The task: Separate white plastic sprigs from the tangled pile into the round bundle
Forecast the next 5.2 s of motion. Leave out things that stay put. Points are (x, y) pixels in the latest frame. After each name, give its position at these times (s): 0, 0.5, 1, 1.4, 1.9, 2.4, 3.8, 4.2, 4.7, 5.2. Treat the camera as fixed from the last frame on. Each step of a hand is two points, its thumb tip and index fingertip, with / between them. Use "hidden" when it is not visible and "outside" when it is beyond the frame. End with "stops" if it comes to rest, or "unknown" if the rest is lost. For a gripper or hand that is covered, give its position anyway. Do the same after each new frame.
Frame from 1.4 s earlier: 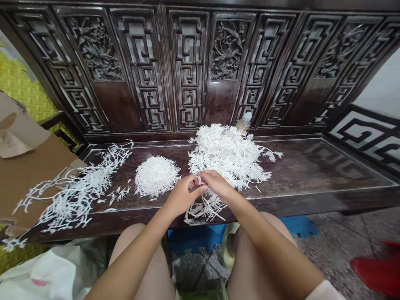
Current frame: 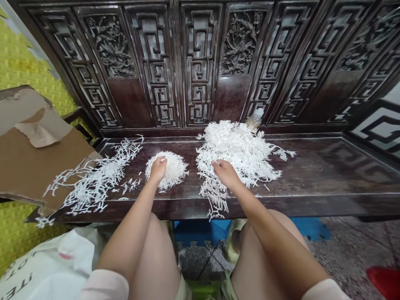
white plastic branch with sprigs: (216, 193) (211, 190) (207, 187) (209, 182) (211, 178) (211, 177) (213, 177) (225, 174) (212, 177) (210, 179)
left hand: (165, 159)/(167, 157) (200, 168)/(203, 170) (207, 173)/(206, 169) (216, 185)/(210, 173) (205, 177)/(206, 170) (203, 169)/(202, 174) (203, 171)/(200, 180) (201, 171)/(198, 182) (190, 170)/(195, 168) unknown
right hand: (212, 162)/(216, 171) (212, 163)/(211, 170) (212, 166)/(210, 165) (214, 165)/(215, 164) (214, 164)/(215, 164) (216, 163)/(215, 163) (211, 164)/(212, 171) (227, 156)/(226, 162) (209, 164)/(207, 170) (208, 166)/(208, 173)

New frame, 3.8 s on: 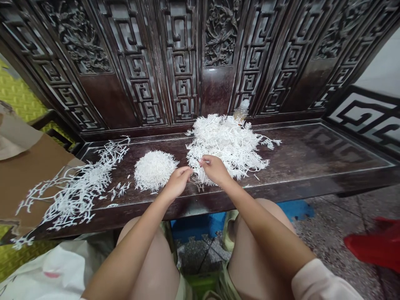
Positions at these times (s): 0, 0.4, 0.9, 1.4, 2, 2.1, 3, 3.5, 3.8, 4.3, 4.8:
white plastic branch with sprigs: (202, 174) (215, 169) (202, 174) (200, 176) (210, 168) (204, 173) (207, 172) (202, 175) (203, 175) stops
left hand: (192, 169)/(190, 178) (189, 170)/(187, 181) (179, 169)/(185, 166) unknown
right hand: (200, 161)/(202, 168) (215, 151)/(215, 157) (198, 161)/(197, 168) (197, 163)/(198, 170) (211, 151)/(207, 157) (202, 157)/(200, 164) (210, 156)/(208, 161) (196, 161)/(194, 167) (198, 161)/(196, 167) (202, 162)/(202, 167) (201, 158)/(199, 163)

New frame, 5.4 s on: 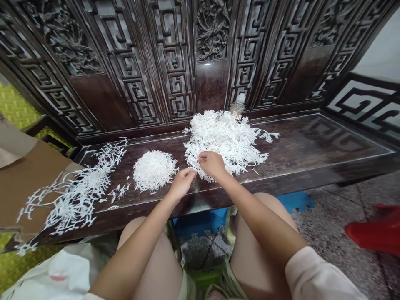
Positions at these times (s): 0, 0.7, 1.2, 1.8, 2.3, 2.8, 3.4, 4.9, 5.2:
left hand: (196, 172)/(195, 179) (168, 163)/(171, 164) (169, 158)/(172, 156) (194, 168)/(196, 165) (191, 162)/(191, 164) (190, 162)/(188, 163) (189, 164)/(189, 167) (193, 167)/(196, 170) (192, 165)/(194, 172)
right hand: (199, 158)/(199, 163) (203, 154)/(200, 159) (201, 156)/(199, 161) (196, 158)/(195, 161) (195, 159)/(197, 162) (191, 159)/(195, 162) (195, 153)/(195, 162) (195, 156)/(195, 162) (197, 152)/(199, 161)

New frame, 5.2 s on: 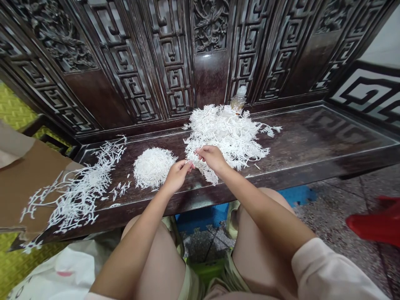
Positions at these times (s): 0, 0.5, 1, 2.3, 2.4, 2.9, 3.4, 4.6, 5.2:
white plastic branch with sprigs: (205, 169) (203, 166) (215, 160) (199, 171) (199, 172) (201, 167) (211, 164) (198, 173) (201, 165)
left hand: (191, 162)/(194, 169) (194, 166)/(193, 172) (192, 171)/(193, 179) (188, 161)/(192, 166) (190, 162)/(192, 166) (192, 166)/(192, 171) (184, 166)/(188, 167) (194, 162)/(195, 166) (193, 169)/(193, 174)
right hand: (197, 148)/(199, 158) (199, 147)/(196, 152) (218, 137)/(216, 142) (189, 159)/(190, 160) (190, 158)/(191, 160) (193, 152)/(195, 152) (209, 143)/(210, 145) (191, 157)/(192, 159) (197, 148)/(195, 154)

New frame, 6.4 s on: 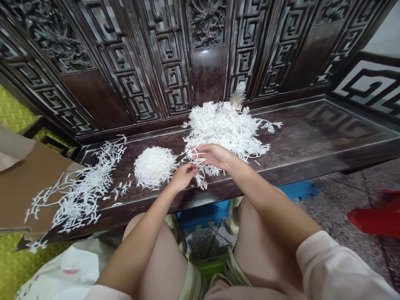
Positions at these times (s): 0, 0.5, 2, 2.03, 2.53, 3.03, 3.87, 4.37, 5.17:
white plastic branch with sprigs: (200, 171) (194, 172) (205, 176) (206, 176) (207, 175) (197, 172) (197, 174) (213, 174) (201, 180)
left hand: (199, 170)/(199, 170) (192, 162)/(193, 161) (203, 173)/(203, 172) (203, 174)/(203, 170) (202, 171)/(201, 177) (188, 157)/(190, 160) (183, 156)/(183, 164) unknown
right hand: (198, 150)/(194, 149) (196, 163)/(198, 159) (193, 156)/(188, 159) (193, 157)/(188, 160) (200, 152)/(201, 157) (189, 163)/(192, 161) (188, 162)/(193, 169) (202, 155)/(207, 162) (188, 164)/(190, 169)

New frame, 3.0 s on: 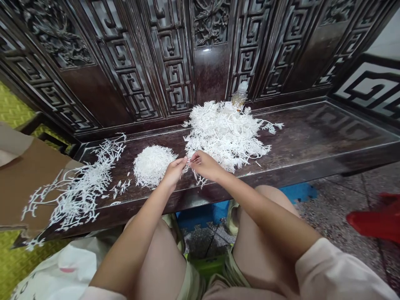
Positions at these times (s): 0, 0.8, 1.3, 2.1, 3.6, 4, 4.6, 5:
white plastic branch with sprigs: (198, 172) (197, 174) (214, 175) (201, 180) (201, 170) stops
left hand: (188, 156)/(191, 160) (184, 156)/(183, 163) unknown
right hand: (190, 163)/(193, 161) (189, 162)/(193, 169) (203, 155)/(207, 162) (188, 164)/(191, 169) (193, 160)/(197, 165) (192, 165)/(195, 169) (192, 161)/(197, 166) (195, 157)/(200, 161)

